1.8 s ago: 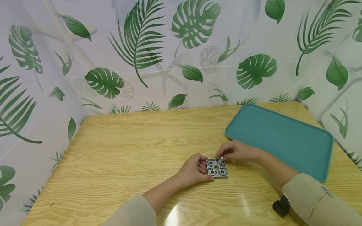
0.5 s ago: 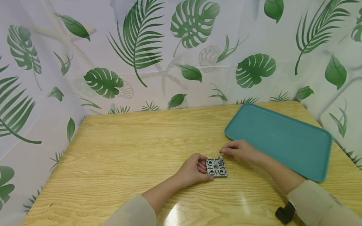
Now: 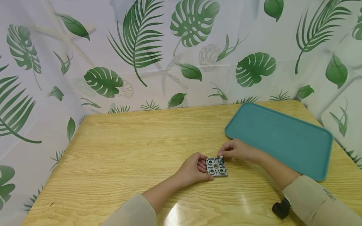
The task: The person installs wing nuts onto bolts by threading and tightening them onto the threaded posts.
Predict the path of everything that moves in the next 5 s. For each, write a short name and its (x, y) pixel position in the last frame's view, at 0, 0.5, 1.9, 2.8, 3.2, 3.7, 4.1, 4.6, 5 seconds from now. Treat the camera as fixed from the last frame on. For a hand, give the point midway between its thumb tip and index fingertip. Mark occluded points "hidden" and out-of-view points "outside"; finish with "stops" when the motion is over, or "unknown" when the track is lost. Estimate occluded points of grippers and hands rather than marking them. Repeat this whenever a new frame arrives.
right hand: (221, 152) (225, 155) (222, 154) (226, 155) (221, 153) (225, 156) (226, 159) (224, 151) (223, 153)

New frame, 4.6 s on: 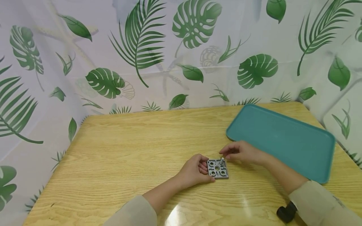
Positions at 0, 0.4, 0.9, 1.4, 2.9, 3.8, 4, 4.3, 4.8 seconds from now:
right hand: (225, 153) (224, 155) (227, 161) (227, 155) (227, 161) (222, 154) (223, 156) (227, 158) (227, 161)

